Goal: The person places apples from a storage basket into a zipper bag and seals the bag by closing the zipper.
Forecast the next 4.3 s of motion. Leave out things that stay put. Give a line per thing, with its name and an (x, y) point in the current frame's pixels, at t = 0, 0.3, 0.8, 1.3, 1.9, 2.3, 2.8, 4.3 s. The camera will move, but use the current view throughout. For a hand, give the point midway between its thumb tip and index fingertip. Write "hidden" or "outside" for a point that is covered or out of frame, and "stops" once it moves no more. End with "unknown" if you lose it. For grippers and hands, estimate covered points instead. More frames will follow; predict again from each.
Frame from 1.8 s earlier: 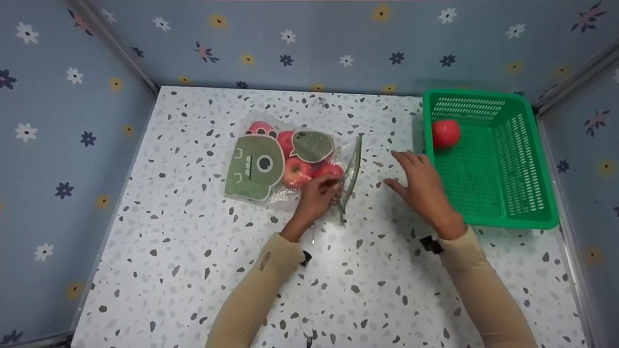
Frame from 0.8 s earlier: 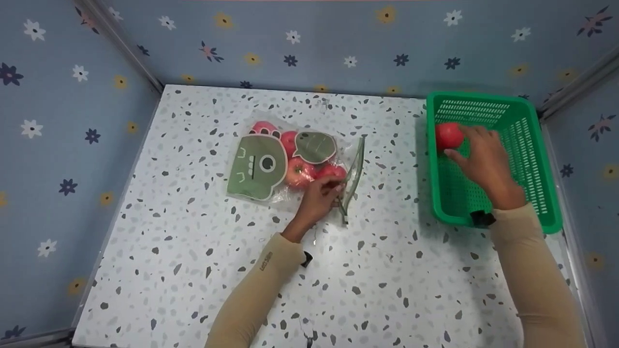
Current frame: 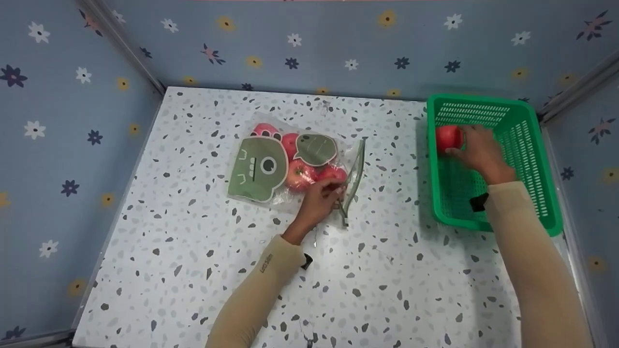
red apple: (449, 138) (449, 137) (448, 137) (449, 140) (449, 147) (455, 149) (459, 147) (391, 177)
right hand: (445, 135) (442, 134) (441, 135) (442, 139) (441, 144) (447, 143) (451, 143) (383, 174)

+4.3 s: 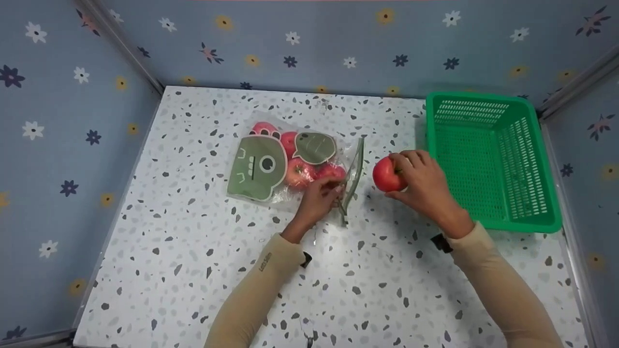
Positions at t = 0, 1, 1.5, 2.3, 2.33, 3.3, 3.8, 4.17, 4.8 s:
red apple: (390, 175) (363, 184) (359, 185) (352, 189) (352, 189) (345, 189) (345, 188) (342, 187) (333, 182)
right hand: (382, 172) (357, 180) (352, 181) (342, 182) (342, 182) (333, 183) (339, 185) (336, 185) (333, 180)

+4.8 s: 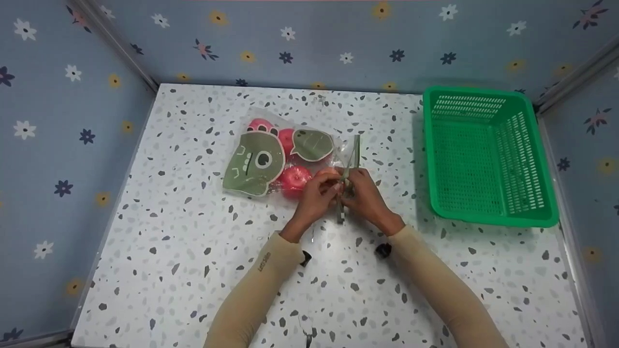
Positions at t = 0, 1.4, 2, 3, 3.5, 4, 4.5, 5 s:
left hand: (333, 178) (334, 179) (333, 180) (333, 181) (332, 184) (333, 208) stops
right hand: (330, 177) (356, 155) (355, 137) (352, 136) (354, 136) (355, 137) (355, 138) (356, 142)

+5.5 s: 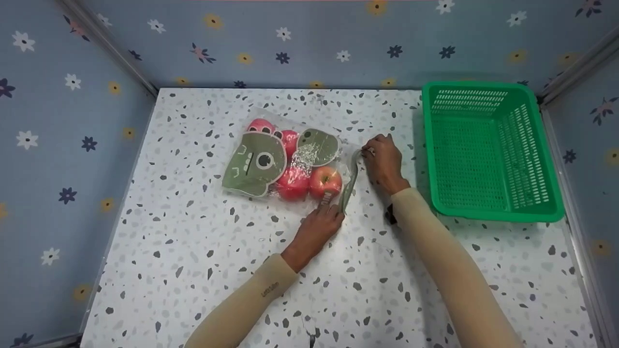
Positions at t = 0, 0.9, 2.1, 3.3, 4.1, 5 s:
red apple: (326, 183) (325, 183) (323, 179) (328, 146) (328, 137) (339, 125)
clear zipper bag with green cartoon print: (293, 167) (293, 166) (299, 161) (320, 146) (340, 134) (352, 124)
left hand: (328, 210) (323, 206) (308, 192) (288, 143) (283, 115) (286, 95)
right hand: (356, 147) (360, 145) (365, 142) (394, 125) (417, 107) (438, 90)

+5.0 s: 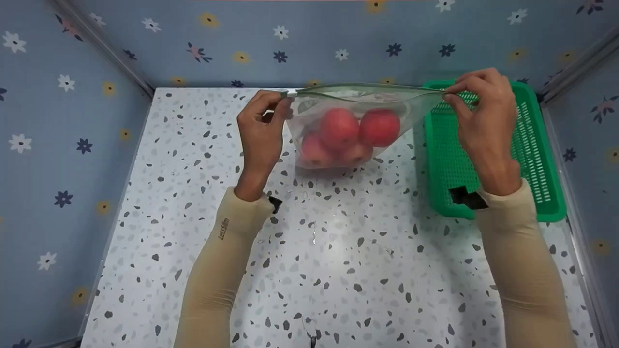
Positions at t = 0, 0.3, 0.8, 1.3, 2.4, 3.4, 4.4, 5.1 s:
red apple: (339, 129) (344, 127) (351, 130) (353, 133) (359, 142) hidden (361, 140) (357, 139)
clear zipper bag with green cartoon print: (352, 126) (356, 124) (362, 124) (364, 126) (367, 134) (379, 137) (366, 134) (365, 134)
left hand: (285, 96) (287, 91) (289, 87) (294, 87) (299, 92) (303, 95) (298, 97) (295, 97)
right hand: (439, 90) (446, 84) (456, 76) (457, 77) (436, 87) (304, 87) (352, 81) (382, 80)

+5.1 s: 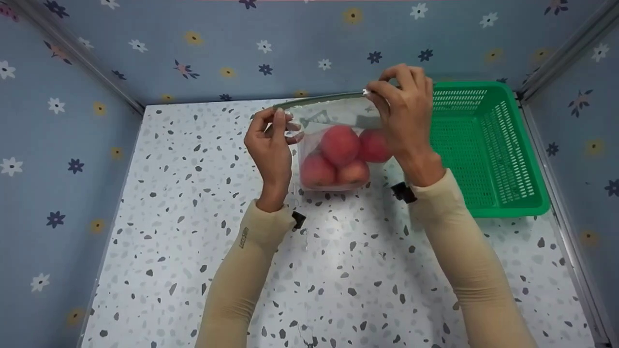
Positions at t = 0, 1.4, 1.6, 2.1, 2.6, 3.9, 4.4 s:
red apple: (339, 145) (335, 148) (334, 148) (335, 152) (339, 164) (327, 222) (325, 240)
clear zipper bag with green cartoon print: (346, 139) (342, 142) (341, 142) (341, 147) (345, 162) (339, 205) (336, 216)
left hand: (276, 108) (269, 111) (268, 112) (268, 116) (276, 132) (278, 195) (284, 229)
right hand: (358, 87) (396, 89) (401, 90) (411, 95) (417, 119) (396, 219) (384, 247)

